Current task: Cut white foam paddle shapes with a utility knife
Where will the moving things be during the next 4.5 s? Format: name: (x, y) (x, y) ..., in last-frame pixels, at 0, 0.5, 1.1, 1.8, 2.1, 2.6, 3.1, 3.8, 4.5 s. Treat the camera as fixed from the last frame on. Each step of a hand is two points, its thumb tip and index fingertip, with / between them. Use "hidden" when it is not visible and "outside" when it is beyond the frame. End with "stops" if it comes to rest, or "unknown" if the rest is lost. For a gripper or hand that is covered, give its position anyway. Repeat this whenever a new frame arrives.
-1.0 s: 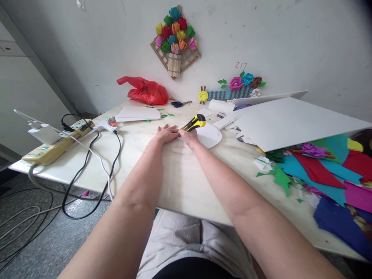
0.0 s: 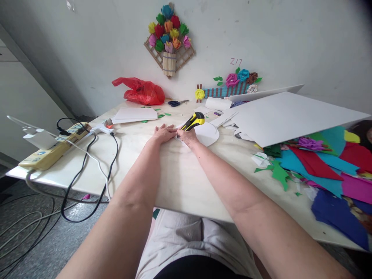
white foam paddle: (203, 133) (204, 133) (204, 132) (205, 132) (205, 132) (205, 132) (205, 132) (196, 130) (187, 116)
yellow and black utility knife: (192, 122) (194, 122) (196, 121) (207, 120) (208, 121) (215, 121) (246, 104) (231, 115) (231, 117)
left hand: (178, 133)/(179, 129) (178, 133)/(179, 129) (178, 132)/(179, 129) (175, 134)/(178, 128) (169, 134)/(170, 124) (164, 127)/(162, 121) (203, 122)/(199, 116) (173, 121)/(170, 120) (165, 113)/(166, 119)
right hand: (178, 131)/(177, 132) (179, 132)/(178, 132) (181, 134)/(180, 134) (188, 129)/(188, 129) (189, 129)/(188, 128) (194, 123)/(194, 122) (217, 98)/(217, 99) (212, 120)/(212, 118) (209, 116)/(207, 114)

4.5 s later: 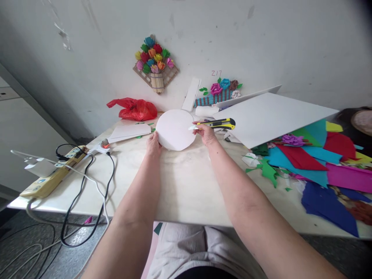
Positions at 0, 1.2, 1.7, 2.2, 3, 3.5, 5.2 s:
white foam paddle: (177, 128) (166, 122) (171, 129) (165, 126) (170, 129) (170, 130) (175, 145)
yellow and black utility knife: (216, 124) (203, 126) (204, 127) (206, 127) (205, 128) (205, 127) (218, 128)
left hand: (156, 128)/(158, 133) (164, 135)/(159, 129) (161, 131)/(160, 129) (157, 129)/(153, 129) (156, 130)/(156, 130) (155, 131)/(157, 138) (193, 147)/(191, 139)
right hand: (196, 125)/(194, 124) (188, 135)/(188, 134) unknown

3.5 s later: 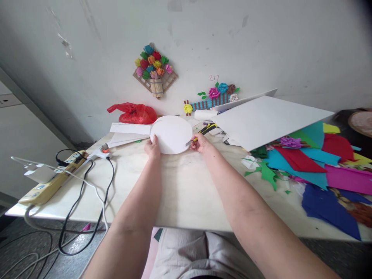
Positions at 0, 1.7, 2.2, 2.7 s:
white foam paddle: (169, 134) (175, 149) stops
yellow and black utility knife: (204, 131) (217, 131) hidden hidden
left hand: (155, 135)/(156, 142) (192, 150)/(191, 143) (194, 146)/(192, 141) (196, 145)/(198, 140)
right hand: (191, 139)/(192, 139) (202, 132)/(204, 129) unknown

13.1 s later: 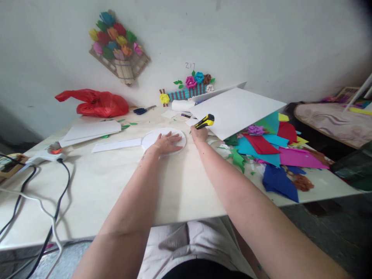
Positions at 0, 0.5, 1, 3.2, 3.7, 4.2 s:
left hand: (182, 148)/(183, 138) (185, 139)/(182, 134) (180, 138)/(182, 133) stops

